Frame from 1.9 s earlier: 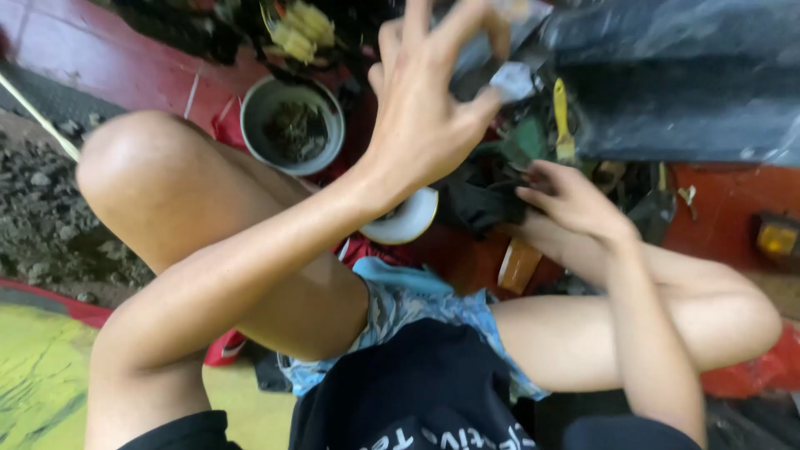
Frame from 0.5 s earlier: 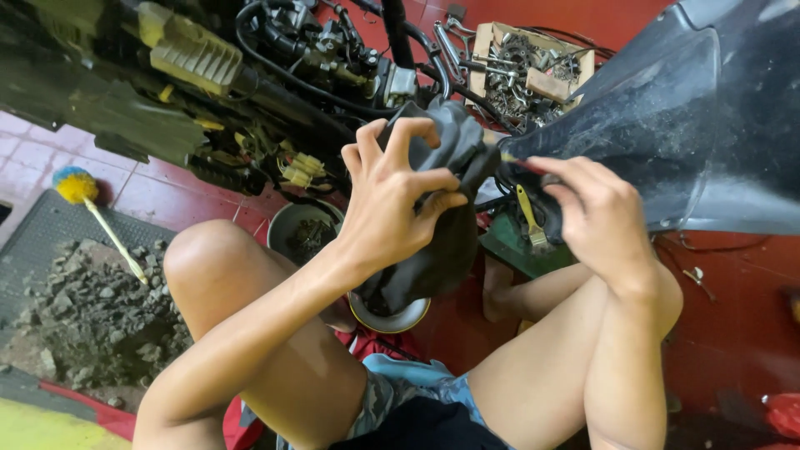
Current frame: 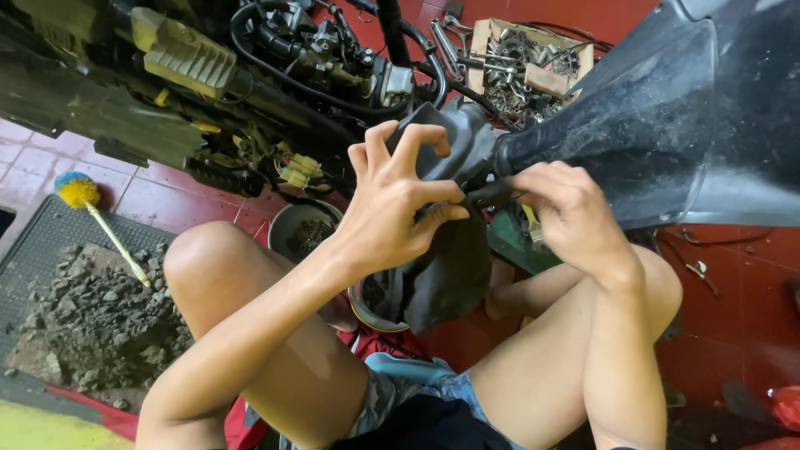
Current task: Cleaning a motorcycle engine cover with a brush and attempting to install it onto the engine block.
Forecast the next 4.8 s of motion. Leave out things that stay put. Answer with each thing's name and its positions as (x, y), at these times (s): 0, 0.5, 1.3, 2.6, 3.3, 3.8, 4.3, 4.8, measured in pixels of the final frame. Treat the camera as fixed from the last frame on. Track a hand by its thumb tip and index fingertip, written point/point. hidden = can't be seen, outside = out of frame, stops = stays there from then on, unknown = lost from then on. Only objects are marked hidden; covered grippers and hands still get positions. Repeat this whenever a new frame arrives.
gray plastic engine fan cover: (452, 144) (447, 139) (442, 136) (451, 143) (461, 147) (456, 144) (440, 132) (448, 142)
dark gray rag: (448, 269) (447, 255) (453, 242) (421, 262) (423, 272) (406, 280) (397, 260) (399, 281)
thin metal hand tool: hidden hidden hidden (450, 219) hidden hidden (431, 223) hidden
left hand: (456, 209)/(451, 206) (451, 204)/(448, 202) (460, 192)/(457, 175) (404, 196)/(376, 111) (401, 196)/(380, 124) (410, 197)/(371, 138) (366, 180)/(332, 112) (400, 189)/(369, 126)
right hand: (538, 204)/(513, 185) (511, 218)/(496, 171) (494, 201)/(506, 189) (440, 223)/(448, 208) (436, 228)/(436, 217) (417, 231)/(418, 199) (423, 239)/(411, 196) (423, 238)/(415, 210)

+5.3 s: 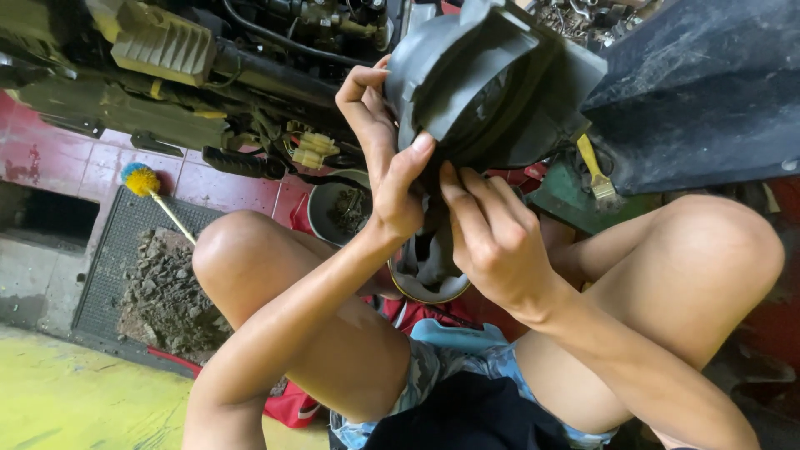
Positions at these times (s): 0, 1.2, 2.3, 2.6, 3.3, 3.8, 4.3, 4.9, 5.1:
gray plastic engine fan cover: (488, 85) (465, 98) (470, 96) (466, 97) (471, 99) (476, 99) (477, 106) (464, 90) (466, 90)
dark gray rag: (432, 247) (441, 250) (420, 251) (419, 249) (436, 251) (432, 251) (428, 250) (444, 241) (448, 241)
thin metal hand tool: hidden (477, 197) hidden hidden hidden hidden hidden (484, 183) (487, 183)
left hand: (423, 152)/(383, 71) (423, 122)/(408, 33) (452, 132)/(418, 45) (451, 133)/(418, 48) (418, 107)/(406, 25) (432, 122)/(407, 42) (431, 136)/(404, 45) (420, 114)/(361, 19) (418, 107)/(365, 19)
right hand: (458, 200)/(447, 169) (476, 211)/(458, 168) (450, 202)/(441, 179) (454, 207)/(439, 172) (469, 209)/(454, 174) (459, 209)/(447, 177) (451, 203)/(447, 182) (481, 193)/(463, 155) (483, 195)/(467, 161)

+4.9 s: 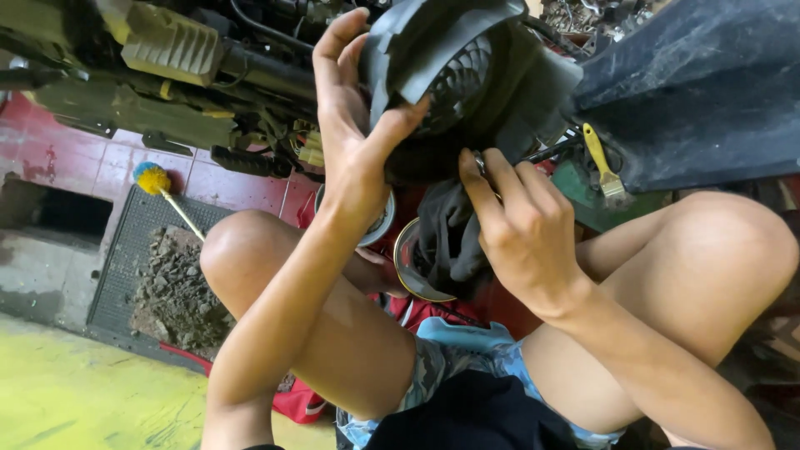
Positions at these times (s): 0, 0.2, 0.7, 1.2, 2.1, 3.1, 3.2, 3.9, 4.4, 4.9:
gray plastic engine fan cover: (465, 85) (466, 85) (482, 96) (487, 87) (484, 93) (511, 99) (514, 100) (517, 93) (533, 83) (524, 97)
dark gray rag: (448, 238) (452, 238) (460, 239) (467, 232) (490, 252) (456, 256) (460, 254) (466, 259) (544, 207) (559, 206)
thin metal hand tool: (488, 179) (490, 179) (501, 178) (512, 176) (532, 205) (484, 195) (483, 196) hidden hidden hidden
left hand: (421, 110)/(360, 17) (419, 104)/(364, 17) (447, 127)/(394, 36) (427, 127)/(371, 19) (394, 98)/(374, 27) (429, 172)/(392, 61) (430, 174)/(385, 59) (472, 198)/(420, 92) (455, 171)/(377, 57) (428, 202)/(402, 122)
right hand: (485, 189)/(466, 151) (487, 191)/(470, 157) (480, 194)/(471, 175) (506, 187)/(490, 148) (554, 217)/(507, 190) (489, 218)/(473, 189) (485, 215)/(474, 190) (478, 210)/(476, 200) (467, 204)/(467, 181) (475, 210)/(476, 188)

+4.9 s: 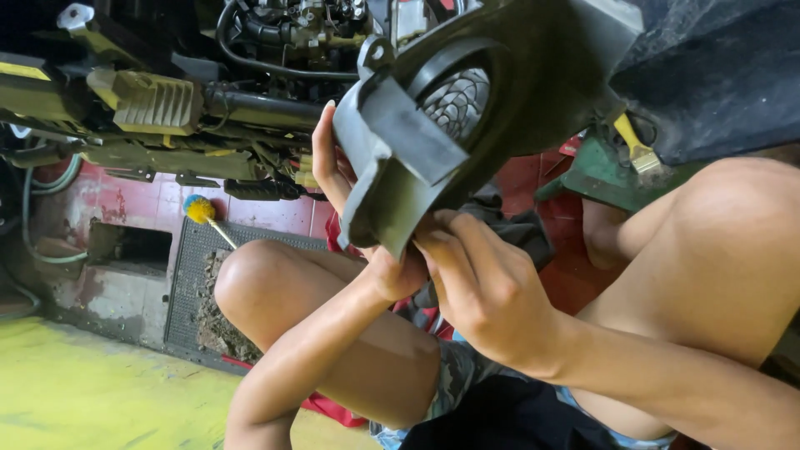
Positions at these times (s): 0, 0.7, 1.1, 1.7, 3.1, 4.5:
gray plastic engine fan cover: (475, 110) (380, 106) (347, 98) (421, 102) (347, 73) (463, 101)
dark gray rag: (512, 231) (434, 254) (421, 262) (403, 272) (427, 268) (514, 239)
thin metal hand tool: hidden hidden (452, 212) (432, 225) hidden hidden
left hand: (392, 235)/(357, 157) (400, 194)/(265, 82) (236, 144)/(243, 71) (327, 166)/(324, 68) (241, 140)/(216, 58) (367, 215)/(395, 192)
right hand: (429, 244)/(419, 226) (450, 212)/(431, 182) (456, 221)/(416, 184) (427, 226)/(421, 203) (432, 224)/(412, 198) (424, 242)/(407, 216)

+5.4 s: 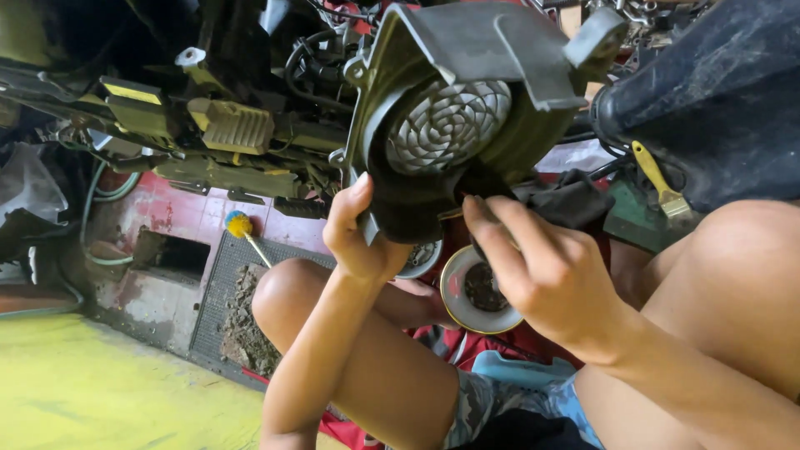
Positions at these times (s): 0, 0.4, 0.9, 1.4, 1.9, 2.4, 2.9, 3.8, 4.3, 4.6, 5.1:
gray plastic engine fan cover: (465, 119) (458, 120) (453, 137) (452, 145) (450, 137) (446, 141) (441, 145) (480, 150) (464, 148) (470, 148) (473, 140)
dark gray rag: (556, 202) (473, 287) (481, 262) (487, 272) (484, 280) (482, 278) (478, 277) (476, 289) (479, 292) (482, 297) (485, 289)
thin metal hand tool: hidden (503, 219) (527, 232) (519, 247) (507, 247) (511, 253) (508, 262) (516, 266) (512, 272) (521, 272) (522, 265)
left hand: (363, 187)/(394, 159) (381, 199)/(413, 168) (392, 222)/(399, 200) (393, 227)/(429, 182) (391, 215)/(425, 175) (437, 243)/(424, 200) (393, 235)/(427, 174) (403, 256)/(445, 229) (405, 238)/(424, 206) (403, 240)/(432, 204) (405, 220)/(434, 185)
right hand: (496, 225)/(477, 199) (494, 220)/(490, 203) (499, 212)/(497, 199) (490, 227)/(487, 212) (483, 232)/(477, 218) (484, 235)/(479, 217) (477, 245)/(473, 224) (484, 246)/(487, 234) (483, 243)/(481, 233) (484, 246)/(483, 232) (491, 246)/(487, 231)

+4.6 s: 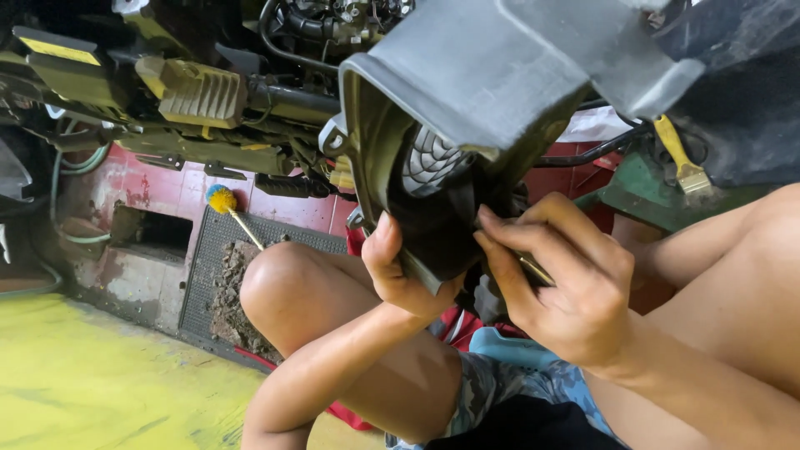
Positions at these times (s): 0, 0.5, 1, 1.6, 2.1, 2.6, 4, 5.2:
gray plastic engine fan cover: (472, 119) (476, 108) (439, 134) (482, 118) (462, 122) (471, 127) (486, 94) (494, 92)
dark gray rag: (485, 294) (489, 285) (507, 276) (500, 279) (493, 281) (498, 284) (504, 279) (496, 271)
thin metal hand tool: (530, 265) (532, 258) (537, 255) (499, 215) (488, 215) (493, 220) (504, 187) (505, 196)
left hand: (395, 226)/(428, 186) (397, 203)/(430, 163) (459, 261)/(378, 241) (402, 232)/(436, 187) (388, 211)/(422, 172) (397, 221)/(428, 184) (409, 154)/(441, 111) (391, 174)/(418, 166)
right hand: (487, 234)/(488, 220) (496, 235)/(492, 219) (514, 240)/(510, 218) (504, 221)/(523, 224) (491, 221)/(510, 216) (502, 228)/(525, 234) (507, 201)/(505, 173) (508, 212)/(514, 195)

